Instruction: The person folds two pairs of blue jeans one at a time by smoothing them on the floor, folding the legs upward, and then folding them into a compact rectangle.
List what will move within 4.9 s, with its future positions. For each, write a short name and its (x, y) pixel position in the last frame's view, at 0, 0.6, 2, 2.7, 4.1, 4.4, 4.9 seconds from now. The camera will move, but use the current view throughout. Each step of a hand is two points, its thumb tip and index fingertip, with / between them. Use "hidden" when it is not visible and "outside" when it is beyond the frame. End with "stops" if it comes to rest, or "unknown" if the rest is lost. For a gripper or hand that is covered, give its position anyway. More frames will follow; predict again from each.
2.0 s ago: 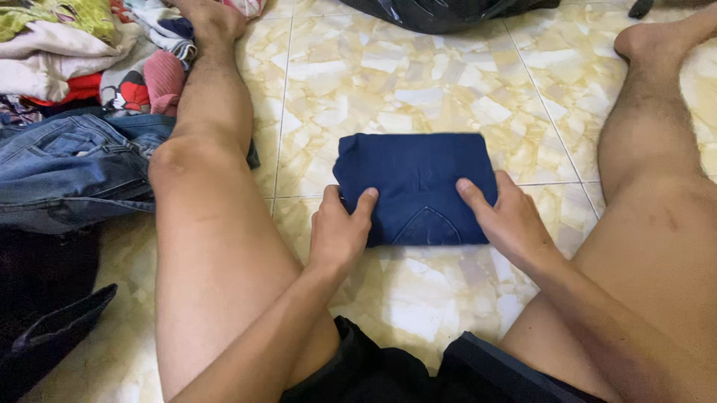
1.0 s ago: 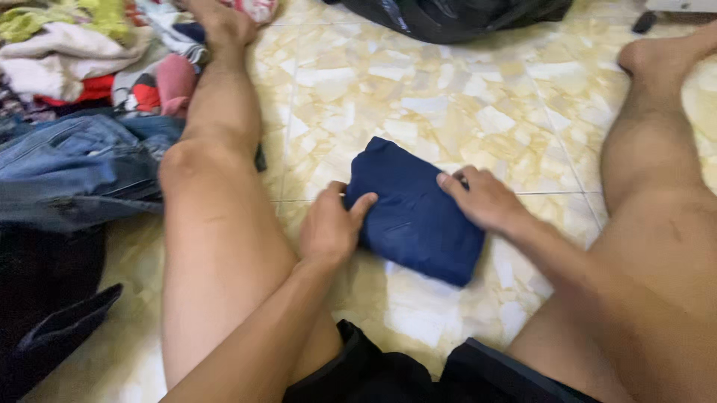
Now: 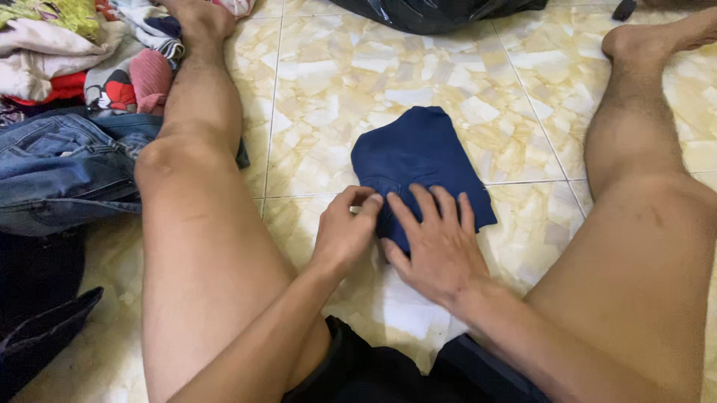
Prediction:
folded dark navy jeans: (421, 179) (492, 147) (491, 157) stops
light blue frayed jeans: (65, 168) (65, 168) (65, 168) (36, 179) (251, 150) (275, 140) (392, 139)
left hand: (379, 200)/(373, 199) (390, 223)/(378, 220) (253, 208)/(256, 197) (5, 213)/(57, 232) (44, 223)/(32, 231) (33, 233)/(37, 235) (303, 209)/(263, 186)
right hand: (389, 251)/(393, 203) (448, 200)/(469, 165) (289, 219)/(269, 199) (95, 258)/(99, 242) (313, 116)/(309, 123) (383, 94)/(382, 95) (521, 79)/(529, 78)

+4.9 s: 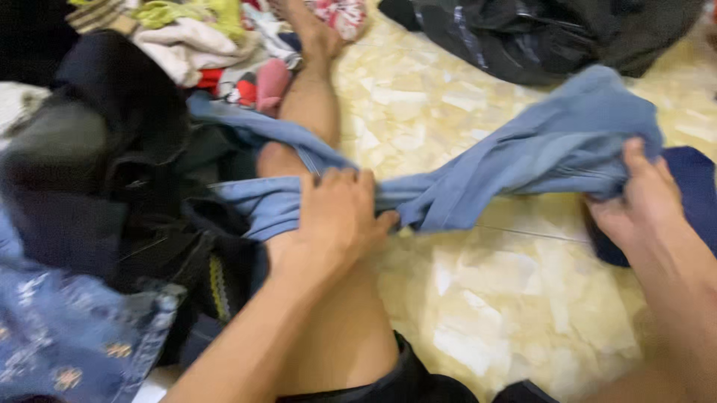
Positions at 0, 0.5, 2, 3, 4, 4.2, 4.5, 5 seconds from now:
light blue frayed jeans: (482, 174) (550, 220) (501, 236) (473, 170) (461, 176) (464, 176) (459, 190) (442, 197)
left hand: (397, 220)/(365, 192) (569, 270)/(571, 290) (419, 193)/(399, 226) (454, 175)/(420, 201) (447, 194)/(466, 184) (440, 210)/(454, 214) (420, 208)/(387, 215) (408, 209)/(383, 219)
right hand: (631, 144)/(640, 144) (592, 158)/(582, 198) (600, 231)/(571, 222) (510, 211)/(514, 217) (514, 200)/(469, 206) (507, 196)/(461, 210) (476, 215)/(475, 210) (468, 227)/(483, 237)

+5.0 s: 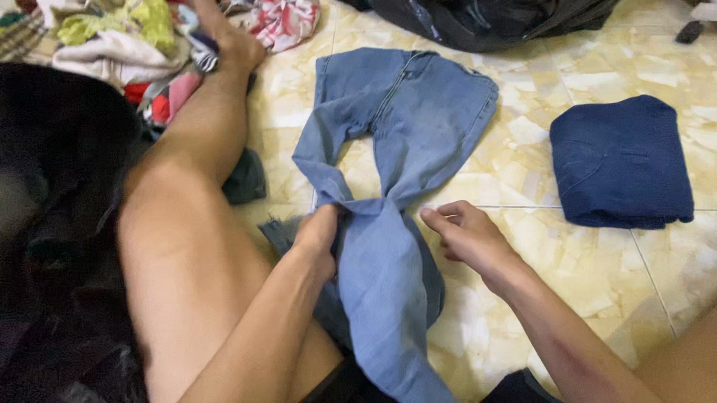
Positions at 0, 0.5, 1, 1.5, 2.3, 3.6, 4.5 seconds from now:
folded dark navy jeans: (621, 162) (621, 162) (689, 161) (697, 157) (668, 127) (645, 131) (645, 131)
light blue frayed jeans: (387, 190) (397, 200) (394, 201) (394, 201) (398, 200) (425, 151) (414, 201)
left hand: (355, 208)/(337, 220) (340, 226)/(312, 222) (342, 222)/(313, 224) (342, 223)/(314, 223) (345, 223)/(318, 225) (338, 215)/(314, 201) (374, 223)/(364, 247)
right hand: (417, 217)/(439, 223) (486, 203)/(503, 174) (601, 208)/(611, 188) (623, 207)/(633, 183) (626, 184)/(674, 165) (499, 197)/(492, 205) (520, 215)/(519, 219)

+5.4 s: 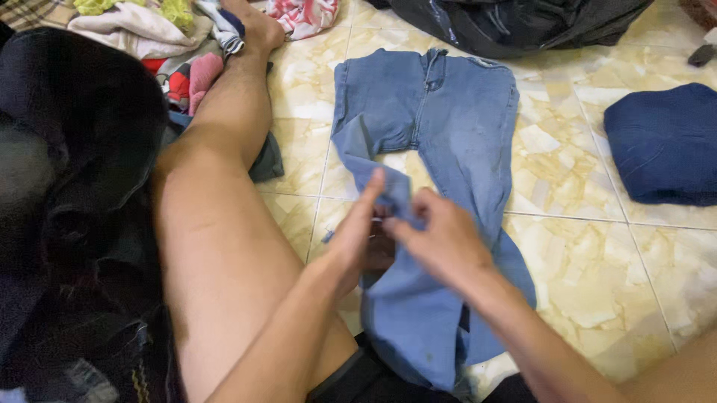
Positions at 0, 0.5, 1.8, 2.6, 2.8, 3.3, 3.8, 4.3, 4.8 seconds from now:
light blue frayed jeans: (437, 174) (422, 175) (423, 180) (443, 152) (447, 151) (459, 157) (441, 151) (451, 152) (452, 153)
left hand: (379, 183)/(396, 224) (364, 176)/(386, 195) (372, 201)/(361, 206) (416, 271)/(405, 264) (433, 260)/(426, 268) (557, 243)/(535, 237) (525, 213)/(506, 220) (544, 248)/(517, 264) (538, 244)/(529, 262)
right hand: (387, 228)/(409, 224) (399, 184)/(391, 196) (437, 182)/(445, 190) (562, 192)/(535, 178) (577, 191)/(548, 178) (580, 175)/(541, 187) (530, 215)/(507, 212) (579, 150)/(568, 158) (592, 166)/(567, 164)

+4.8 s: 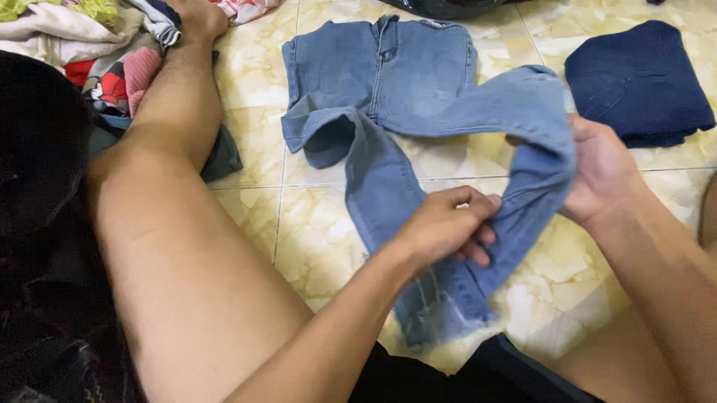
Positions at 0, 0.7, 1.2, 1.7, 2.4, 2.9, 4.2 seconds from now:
light blue frayed jeans: (403, 121) (408, 120) (405, 119) (396, 114) (427, 144) (422, 149) (383, 140)
left hand: (500, 204)/(492, 223) (491, 180)/(474, 213) (452, 250)/(398, 189) (431, 200)/(408, 177) (438, 53)/(443, 82) (442, 230)/(422, 197) (360, 256)/(348, 244)
right hand: (550, 118)/(525, 119) (551, 162)/(527, 176) (548, 126)/(531, 134) (484, 163)/(475, 167) (507, 158)/(499, 157) (482, 162)/(510, 128) (416, 211)/(422, 241)

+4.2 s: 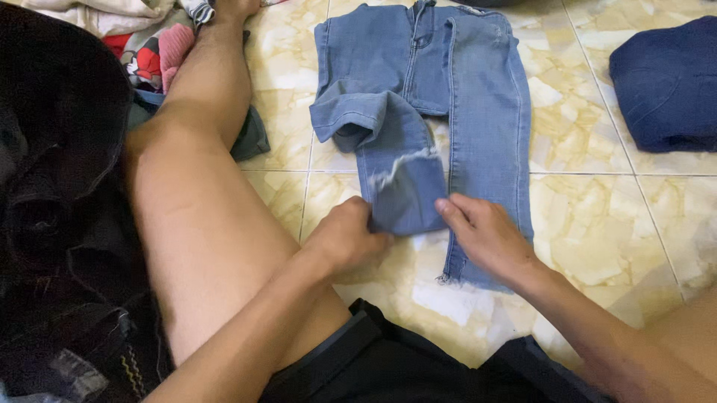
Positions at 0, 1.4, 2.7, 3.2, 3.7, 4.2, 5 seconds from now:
light blue frayed jeans: (420, 129) (417, 123) (426, 107) (429, 109) stops
left hand: (387, 246)/(373, 232) (389, 259)/(389, 207) (390, 237)/(388, 213) (389, 226)/(373, 214) (383, 222)/(366, 219) (382, 222)/(362, 222) (376, 266)/(394, 211)
right hand: (447, 204)/(450, 236) (403, 261)/(399, 216) (453, 203)/(440, 210) (437, 217)/(444, 189) (432, 222)/(449, 185) (404, 235)/(411, 199) (409, 262)/(410, 204)

